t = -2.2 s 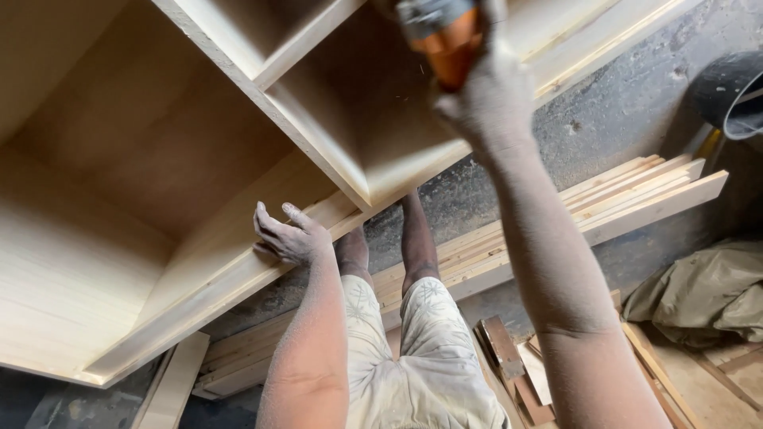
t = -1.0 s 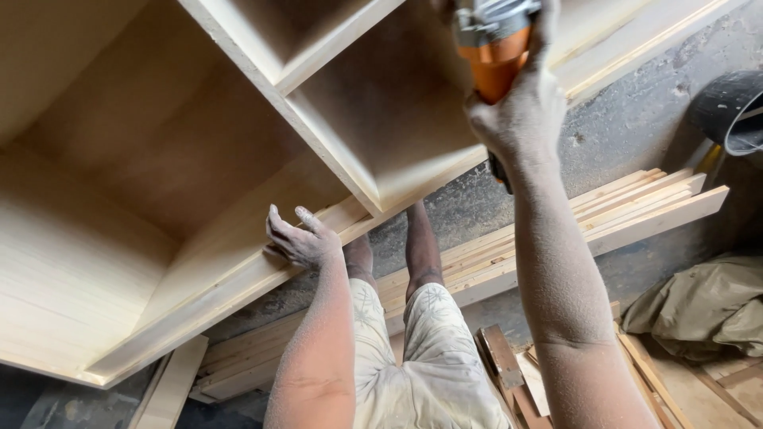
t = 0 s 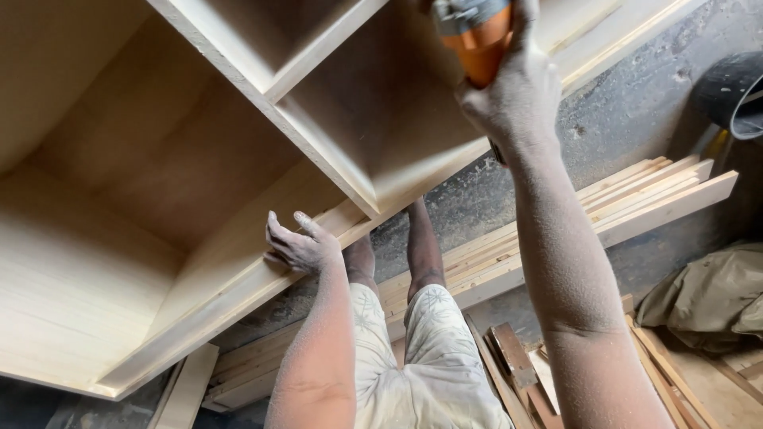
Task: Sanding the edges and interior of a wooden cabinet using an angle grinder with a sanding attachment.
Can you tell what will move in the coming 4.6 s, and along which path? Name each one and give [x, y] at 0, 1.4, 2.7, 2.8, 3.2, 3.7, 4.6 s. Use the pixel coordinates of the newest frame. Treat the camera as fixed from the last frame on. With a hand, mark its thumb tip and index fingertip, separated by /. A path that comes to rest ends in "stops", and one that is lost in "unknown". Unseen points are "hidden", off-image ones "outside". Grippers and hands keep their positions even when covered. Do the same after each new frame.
orange angle grinder with sanding disc: [478, 45] [342, 113] [631, 225] [714, 170] outside [368, 137] [373, 180]
black power cord: hidden hidden [403, 329] [431, 312] [588, 227] [516, 213] [539, 207]
left hand: [294, 214]/[270, 213] [289, 216]/[268, 213] [292, 217]/[262, 220] [290, 221]/[256, 225] [562, 260]/[520, 220] [515, 220]/[515, 225] [541, 212]/[536, 210]
right hand: [474, 80]/outside [364, 150]/[365, 60] [603, 256]/[617, 159] [689, 213]/[674, 100] [594, 41]/outside [422, 135]/[354, 125] [411, 153]/[344, 172]

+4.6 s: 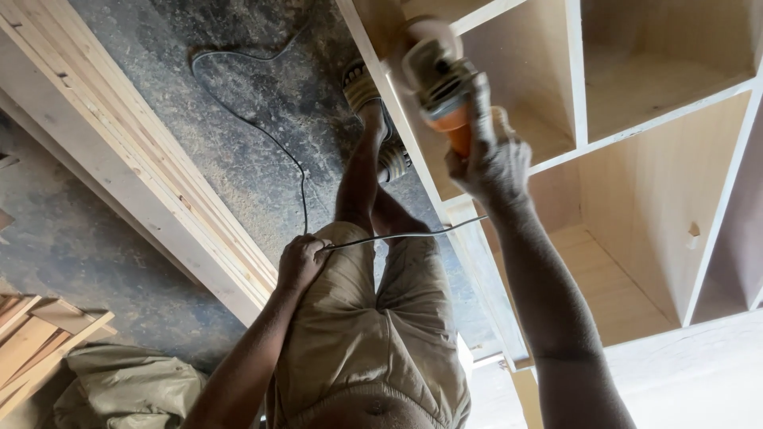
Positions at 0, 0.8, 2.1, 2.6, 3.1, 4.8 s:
orange angle grinder with sanding disc: [448, 110] [527, 76] [676, 30] [683, 6] [711, 78] hidden
black power cord: [334, 247] [337, 247] [414, 219] [420, 235] [439, 230] [415, 240]
left hand: [330, 250]/[330, 245] [335, 249]/[336, 241] [401, 229]/[400, 220] [418, 245]/[418, 234] [431, 242]/[429, 232] [406, 256]/[408, 239]
right hand: [465, 150]/[480, 85] [509, 119]/[568, 61] [662, 54]/[717, 6] [681, 42]/outside [703, 32]/outside unknown

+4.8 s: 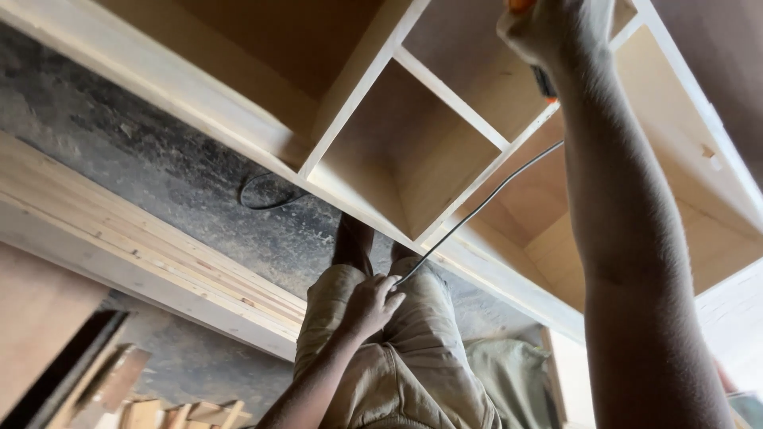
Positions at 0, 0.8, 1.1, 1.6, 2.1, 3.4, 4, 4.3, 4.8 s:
orange angle grinder with sanding disc: hidden [384, 145] [438, 104] [343, 188] [488, 213] [479, 242] [477, 236] [493, 236] [623, 123]
black power cord: [405, 278] [379, 335] [385, 329] [350, 349] [364, 372] [445, 366] [453, 360] [459, 364] [475, 330]
left hand: [403, 296]/[399, 280] [378, 345]/[373, 332] [384, 337]/[378, 324] [349, 356]/[343, 345] [363, 379]/[360, 371] [445, 371]/[443, 366] [451, 369]/[448, 363] [457, 367]/[454, 362] [471, 343]/[468, 334]

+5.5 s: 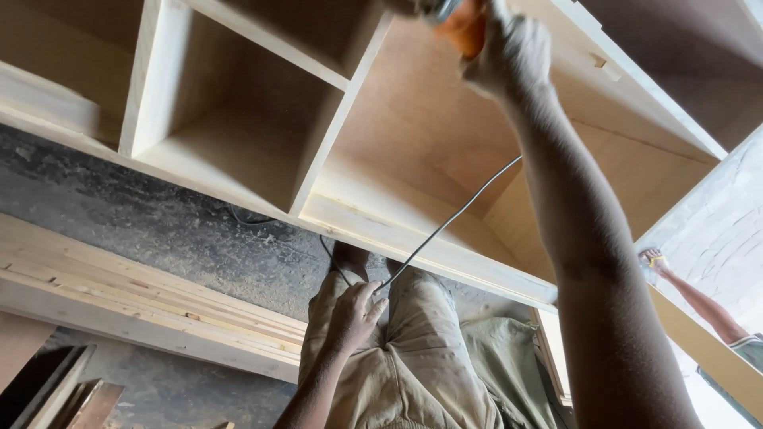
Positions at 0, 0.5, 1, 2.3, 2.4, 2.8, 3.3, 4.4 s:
orange angle grinder with sanding disc: [460, 24] [413, 71] hidden [408, 101] [377, 147] [388, 132] [340, 207] [353, 204]
black power cord: [386, 284] [379, 285] [400, 278] [383, 300] [383, 309] [396, 320] [398, 323] [391, 322]
left hand: [384, 298]/[381, 283] [376, 302]/[374, 287] [394, 294]/[390, 279] [381, 312]/[376, 297] [381, 320]/[373, 307] [396, 332]/[388, 324] [398, 333]/[390, 322] [390, 330]/[383, 318]
right hand: [475, 55]/outside [438, 99]/[424, 12] unknown

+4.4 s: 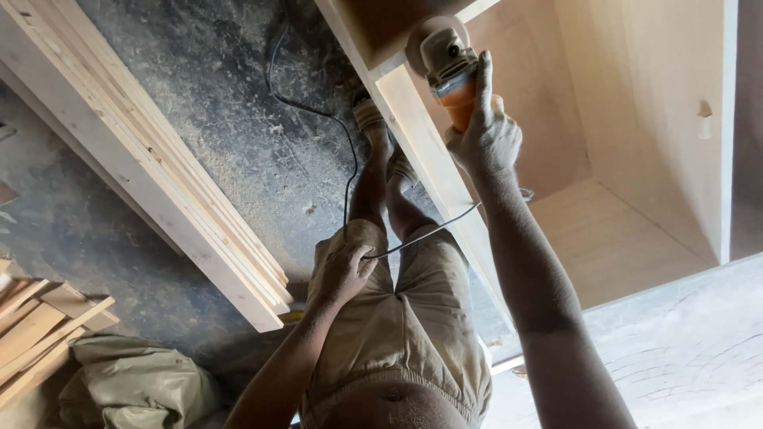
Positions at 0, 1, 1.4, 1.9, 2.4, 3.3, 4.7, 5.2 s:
orange angle grinder with sanding disc: [458, 93] [625, 10] [638, 3] [394, 127] [506, 310] outside outside outside
black power cord: [376, 256] [381, 211] [375, 195] [298, 205] [386, 271] [284, 108] [284, 108] outside
left hand: [375, 260]/[373, 247] [376, 220]/[376, 209] [368, 206]/[371, 192] [293, 213]/[285, 206] [416, 370]/[440, 353] outside outside outside
right hand: [458, 132]/[480, 70] [613, 43]/[661, 0] [630, 25]/outside [394, 164]/[414, 117] [471, 331]/[555, 293] [512, 425]/[532, 415] outside outside

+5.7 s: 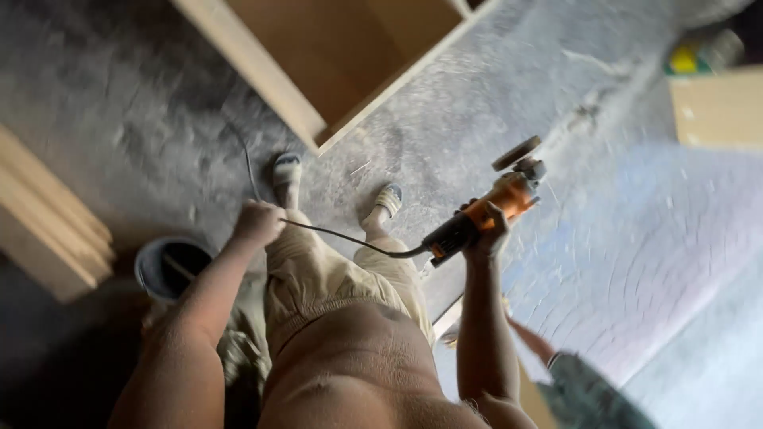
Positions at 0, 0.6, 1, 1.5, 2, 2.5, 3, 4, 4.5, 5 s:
orange angle grinder with sanding disc: [495, 207] [370, 161] [378, 144] [366, 157] [347, 170] [343, 168] [401, 137] [469, 82] [500, 45] [500, 54]
black power cord: [298, 224] [328, 242] [331, 240] [328, 237] [328, 237] [327, 233] [336, 229] [381, 183] [403, 158] [316, 213]
left hand: [289, 222]/[288, 222] [323, 239]/[322, 239] [328, 238]/[326, 239] [325, 237]/[323, 237] [326, 236]/[324, 235] [322, 232]/[324, 229] [330, 230]/[332, 226] [377, 185]/[375, 186] [402, 159]/[400, 160] [251, 209]/[259, 204]
right hand: [449, 208]/[464, 200] [373, 180]/[378, 147] [371, 162]/[378, 141] [372, 176]/[378, 136] [362, 191]/[357, 152] [351, 182]/[355, 146] [393, 146]/[406, 125] [462, 84]/[476, 67] [498, 63]/[514, 30] [486, 59]/[526, 49]

